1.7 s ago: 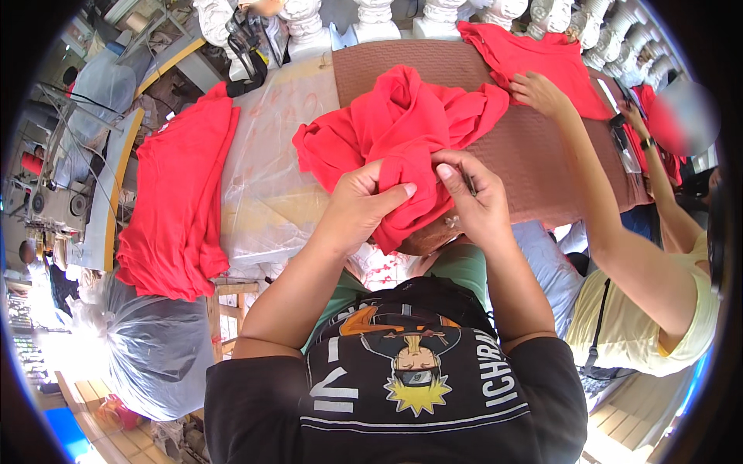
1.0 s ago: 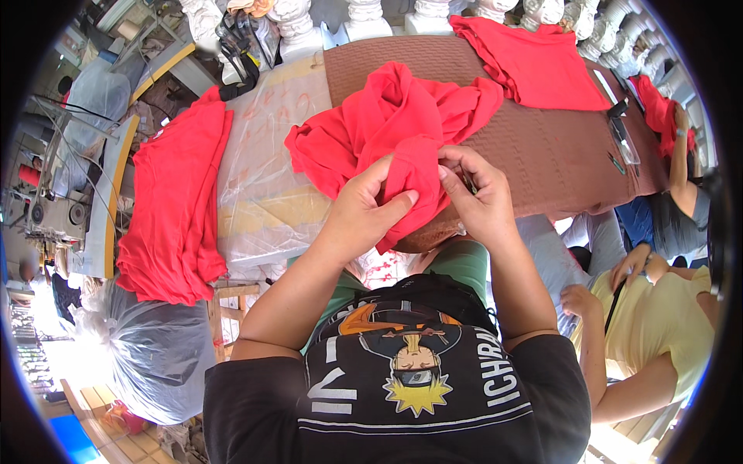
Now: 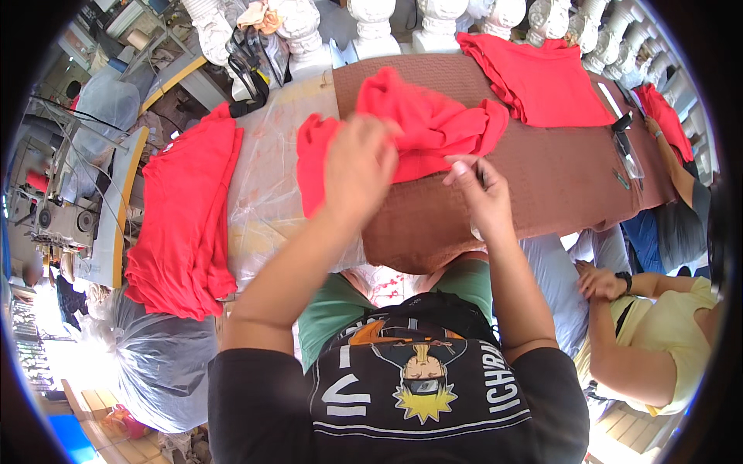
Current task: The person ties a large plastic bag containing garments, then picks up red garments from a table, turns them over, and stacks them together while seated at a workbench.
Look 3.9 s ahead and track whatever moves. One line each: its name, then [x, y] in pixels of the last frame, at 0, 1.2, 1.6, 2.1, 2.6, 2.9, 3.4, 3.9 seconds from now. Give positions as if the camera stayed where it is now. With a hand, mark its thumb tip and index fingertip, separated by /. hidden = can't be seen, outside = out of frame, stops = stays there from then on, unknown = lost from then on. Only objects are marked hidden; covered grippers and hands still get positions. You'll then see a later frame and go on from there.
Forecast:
red sleeveless garment: [412, 130] [409, 173] [414, 169] [405, 166] [371, 112] [377, 198] [333, 167] [314, 166]
black thread snips: [481, 180] [488, 198] [492, 198] [534, 151] [553, 162] [555, 197] [490, 196] hidden
left hand: [395, 154]/[394, 138] [366, 180]/[363, 176] [410, 232]/[399, 213] [366, 168]/[363, 148] outside [428, 141]/[429, 115] [376, 195]/[380, 185] [340, 187]/[359, 179]
right hand: [456, 165]/[451, 160] [457, 186]/[470, 180] [466, 187]/[477, 176] [504, 142]/[515, 141] [536, 159]/[528, 172] [528, 194]/[517, 196] [464, 202]/[460, 197] [388, 216]/[388, 195]

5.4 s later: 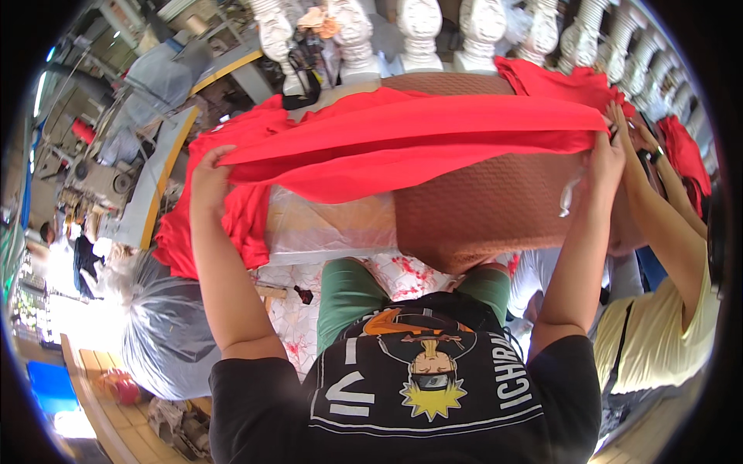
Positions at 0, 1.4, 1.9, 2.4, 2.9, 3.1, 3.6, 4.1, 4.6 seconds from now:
red sleeveless garment: [395, 142] [376, 39] [440, 158] [407, 176] [396, 176] [398, 172] [410, 171] [412, 190] [408, 193]
black thread snips: [611, 133] hidden [632, 226] [525, 178] [477, 209] [479, 203] [477, 205] [480, 200] [481, 200]
left hand: [227, 162]/[231, 146] [99, 50]/[106, 41] [191, 202]/[189, 187] [346, 186]/[336, 162] [403, 227]/[386, 198] [355, 156]/[340, 141] [339, 95]/[335, 94] [407, 253]/[410, 225] [430, 252]/[426, 227]

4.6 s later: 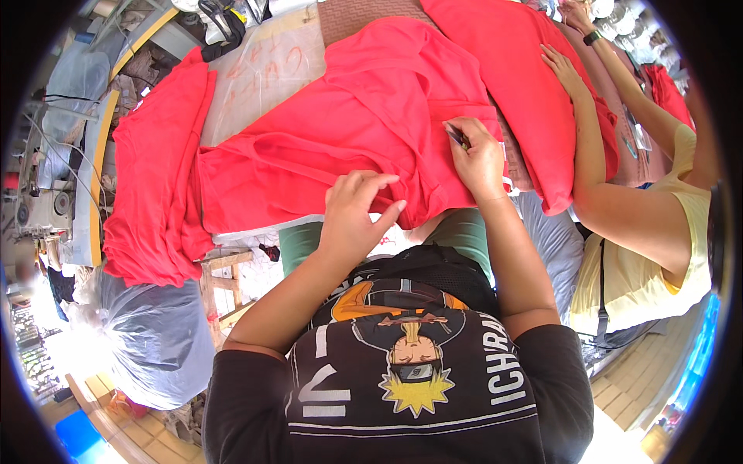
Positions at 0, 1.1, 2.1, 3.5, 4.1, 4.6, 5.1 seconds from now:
red sleeveless garment: [366, 133] [378, 133] [394, 128] [349, 138] [371, 128] [380, 126] [351, 72]
black thread snips: [459, 137] [518, 129] [501, 115] hidden [527, 87] [526, 106] [551, 10]
right hand: [455, 137]/[453, 125] [511, 117]/[501, 109] [491, 97]/[490, 97] [493, 116]/[505, 108] [508, 84]/[518, 76] [509, 101]/[521, 101] outside/[515, 8]

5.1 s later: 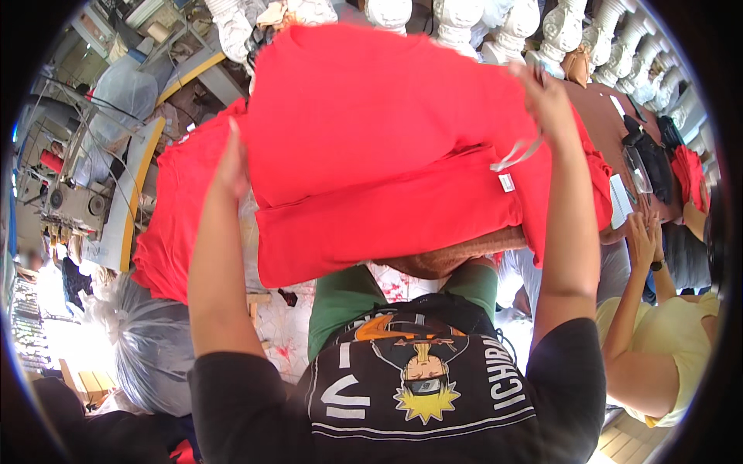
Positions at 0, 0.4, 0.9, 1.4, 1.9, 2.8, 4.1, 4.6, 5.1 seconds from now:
red sleeveless garment: [371, 145] [370, 183] [322, 98] [344, 114] [359, 80] [383, 159] [384, 193] [382, 178] [385, 186]
black thread snips: [539, 78] [487, 135] hidden hidden hidden [523, 193] [544, 217] [476, 126] [487, 116]
left hand: [227, 117]/[257, 123] [280, 199]/[275, 195] [195, 109]/[203, 102] [165, 80]/[181, 70] [118, 76]/[136, 57] [270, 212]/[273, 218] [255, 235]/[254, 228] [393, 224]/[384, 194] [389, 227]/[376, 203]
right hand: [505, 70]/[509, 80] [469, 139]/[482, 137] [536, 51]/[544, 65] [603, 51]/[595, 53] [658, 80]/[640, 68] [506, 202]/[512, 206] [527, 221]/[536, 225] [462, 129]/[464, 129] [455, 152]/[449, 150]

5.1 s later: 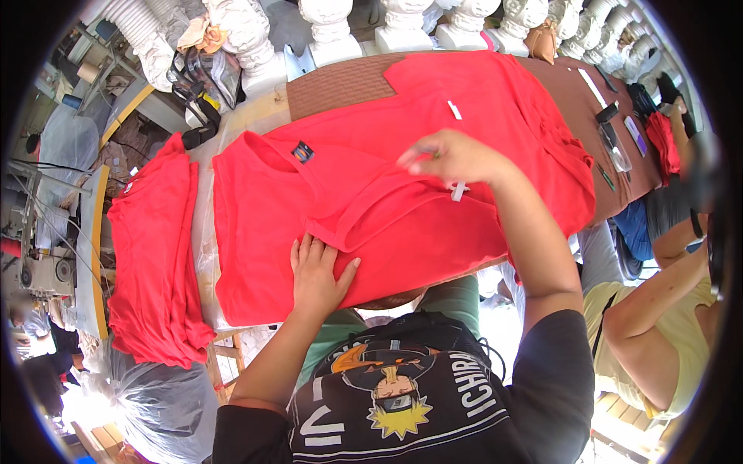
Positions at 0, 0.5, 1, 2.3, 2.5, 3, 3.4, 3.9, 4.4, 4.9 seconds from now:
red sleeveless garment: [342, 220] [362, 204] [342, 217] [342, 205] [353, 212] [327, 218] [263, 255] [117, 255] [153, 250] [151, 245]
black thread snips: [451, 119] [461, 107] hidden [486, 212] [482, 227] [484, 215] [438, 128] [206, 143] [435, 187] [433, 195]
left hand: [353, 262]/[336, 237] [349, 262]/[329, 238] [349, 261]/[329, 238] [353, 255]/[340, 225] [325, 259]/[312, 229] [247, 278]/[233, 259] [139, 281]/[146, 269] [136, 342]/[139, 331] [169, 330]/[184, 314] [143, 326]/[155, 312]
right hand: [417, 173]/[410, 169] [446, 112]/[446, 110] [378, 180]/[372, 154] [474, 225]/[494, 208] [472, 248]/[491, 233] [460, 230]/[474, 197] [417, 76]/[410, 72] [192, 187]/[206, 171] [421, 197]/[425, 183] [426, 197]/[428, 190]

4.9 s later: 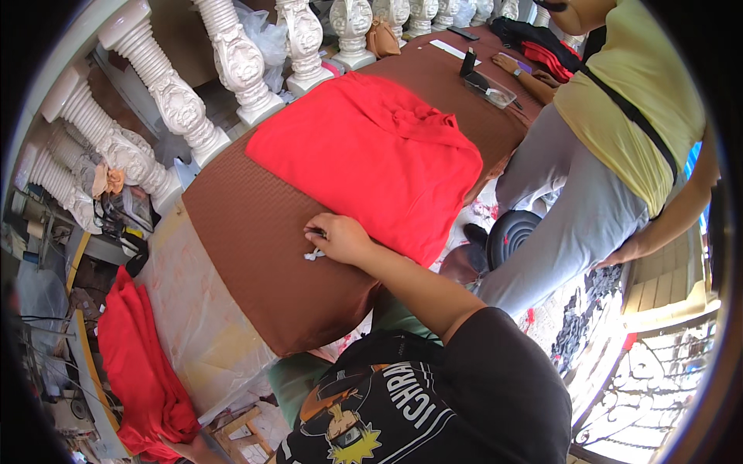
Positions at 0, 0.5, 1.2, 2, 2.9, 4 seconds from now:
red sleeveless garment: [137, 365] [132, 350] [117, 315] [261, 228] [246, 220] [274, 223]
stack of red garments: [142, 374] [136, 359] [113, 308] [255, 234] [238, 219] [271, 228]
left hand: [156, 432]/[163, 421] [141, 425]/[138, 404] [59, 345]/[59, 330] [166, 333]/[172, 308] [175, 316]/[189, 300] [333, 250]/[299, 206]
right hand: [312, 236]/[312, 230] [313, 243]/[313, 236] [314, 241]/[311, 233] [316, 253]/[312, 238] [334, 280]/[332, 270] [382, 299]/[361, 274]

